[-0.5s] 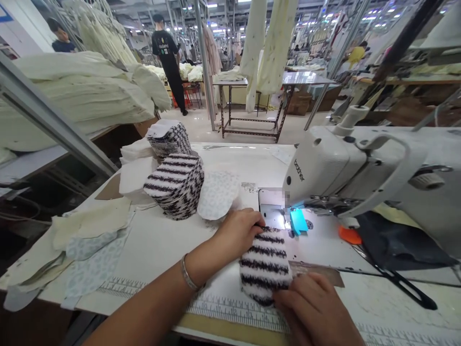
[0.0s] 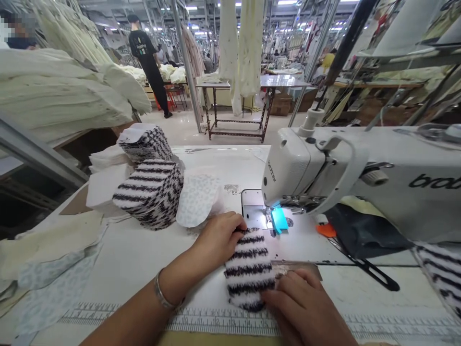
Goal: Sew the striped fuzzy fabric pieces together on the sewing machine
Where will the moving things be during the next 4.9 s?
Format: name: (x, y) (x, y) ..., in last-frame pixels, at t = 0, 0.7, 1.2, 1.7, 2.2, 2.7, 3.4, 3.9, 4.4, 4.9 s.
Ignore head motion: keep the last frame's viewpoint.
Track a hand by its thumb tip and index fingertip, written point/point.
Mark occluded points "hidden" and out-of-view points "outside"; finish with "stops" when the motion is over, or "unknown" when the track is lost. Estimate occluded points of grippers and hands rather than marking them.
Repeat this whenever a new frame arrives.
black and white striped fuzzy fabric piece: (249, 268) (252, 271) (251, 269) (253, 271) (259, 265) (260, 258) (264, 248) (262, 241) stops
left hand: (241, 233)/(245, 232) (251, 232)/(253, 234) (248, 231)/(252, 234) (250, 230)/(253, 234) (269, 246)/(269, 241) (270, 238)/(273, 234) (272, 233)/(273, 229) (271, 239)/(270, 241) (269, 262)/(265, 271) (268, 271)/(259, 275)
right hand: (279, 298)/(265, 300) (281, 299)/(271, 308) (281, 298)/(271, 306) (279, 303)/(270, 305) (284, 284)/(273, 290) (282, 274)/(274, 282) (286, 268)/(276, 274) (284, 267)/(277, 275) (289, 264)/(280, 269) (281, 269)/(276, 276)

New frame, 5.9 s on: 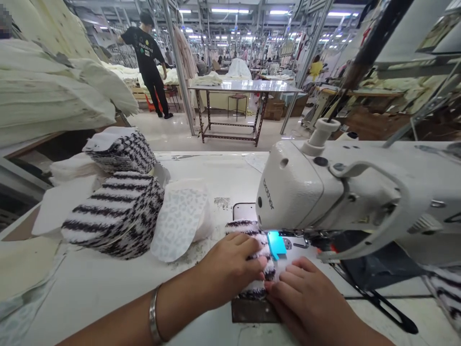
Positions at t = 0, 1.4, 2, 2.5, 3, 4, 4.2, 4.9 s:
black and white striped fuzzy fabric piece: (251, 256) (249, 234) (240, 256) (241, 256) (243, 255) (245, 251) stops
left hand: (266, 273)/(266, 265) (262, 245)/(259, 240) (226, 260)/(234, 254) (223, 255)/(222, 262) (258, 260)/(265, 255) (259, 278)/(256, 280) (259, 278)/(256, 281) (263, 271)/(266, 267)
right hand: (277, 287)/(275, 301) (280, 265)/(271, 261) (275, 267)/(276, 274) (275, 266)/(275, 273) (276, 280)/(277, 291) (278, 282)/(273, 287) (281, 274)/(272, 271) (275, 276)/(279, 292)

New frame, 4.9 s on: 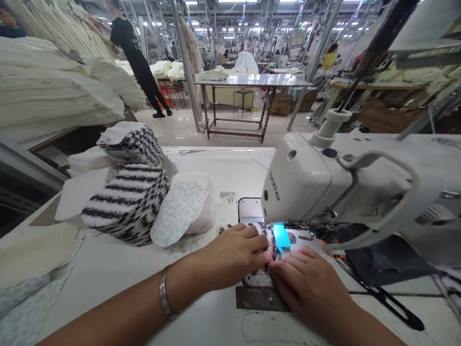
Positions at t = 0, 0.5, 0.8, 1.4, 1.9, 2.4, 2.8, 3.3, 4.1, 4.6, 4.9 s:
black and white striped fuzzy fabric piece: (250, 242) (252, 238) (254, 239) (256, 243) (256, 242) (260, 259) (257, 257) (259, 254) (260, 259) (260, 249) (258, 240)
left hand: (268, 261)/(270, 258) (268, 253)/(269, 250) (266, 258)/(265, 257) (267, 255)/(267, 252) (266, 252)/(269, 247) (256, 254)/(268, 252) (261, 293)/(258, 289) (273, 294)/(265, 296) (274, 267)/(271, 252) (271, 256)/(270, 243) (272, 260)/(273, 255)
right hand: (279, 267)/(283, 282) (283, 256)/(273, 253) (292, 259)/(279, 252) (296, 258)/(282, 252) (296, 258)/(283, 252) (291, 290)/(284, 295) (280, 295)/(278, 306) (285, 297)/(286, 312) (284, 295)/(283, 305) (284, 276)/(285, 287) (284, 270)/(284, 280)

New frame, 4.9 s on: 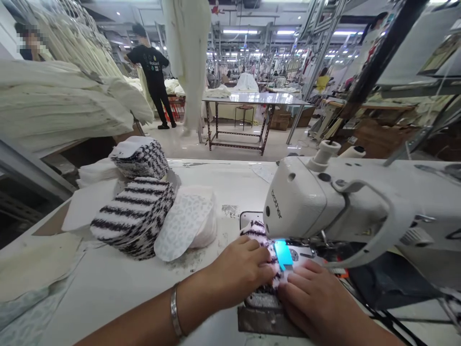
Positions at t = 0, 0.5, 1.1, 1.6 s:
black and white striped fuzzy fabric piece: (260, 256) (256, 234) (252, 227) (249, 244)
left hand: (274, 278)/(275, 272) (270, 255)/(266, 254) (267, 244)/(262, 243) (265, 273)/(266, 268)
right hand: (287, 289)/(287, 300) (288, 276)/(279, 277) (287, 278)/(277, 275) (295, 296)/(282, 284)

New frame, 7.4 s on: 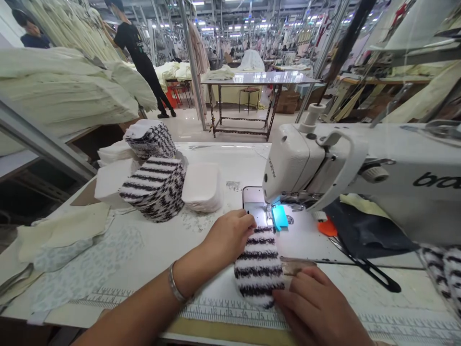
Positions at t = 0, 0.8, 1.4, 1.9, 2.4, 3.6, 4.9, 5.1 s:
black and white striped fuzzy fabric piece: (258, 266) (262, 271) (261, 247) (262, 244) (260, 239) (253, 208) (254, 222) (259, 229)
left hand: (250, 229)/(255, 231) (270, 254)/(271, 248) (268, 236)/(273, 225) (269, 233)/(273, 224) (271, 250)/(265, 250) (267, 222)/(263, 222) (245, 211)/(248, 203) (236, 222)/(250, 206)
right hand: (285, 294)/(275, 298) (285, 294)/(278, 303) (284, 268)/(274, 272) (283, 264)/(273, 270) (285, 260)/(277, 270) (282, 228)/(272, 223) (299, 247)/(286, 241) (295, 253)/(282, 249)

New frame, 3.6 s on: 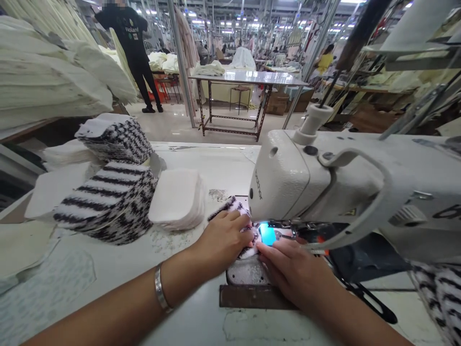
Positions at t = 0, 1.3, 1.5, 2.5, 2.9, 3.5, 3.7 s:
black and white striped fuzzy fabric piece: (238, 225) (238, 243) (242, 255) (240, 253) (244, 259) (245, 254) (244, 254)
left hand: (253, 242)/(249, 241) (227, 230)/(232, 219) (216, 244)/(233, 223) (233, 259)/(233, 262) (237, 259)/(234, 262) (262, 290)/(249, 289) (260, 294)/(247, 296)
right hand: (270, 254)/(258, 245) (289, 281)/(274, 270) (284, 290)/(269, 282) (259, 282)/(264, 298) (274, 290)/(269, 300) (271, 292)/(274, 305) (273, 294)/(273, 304)

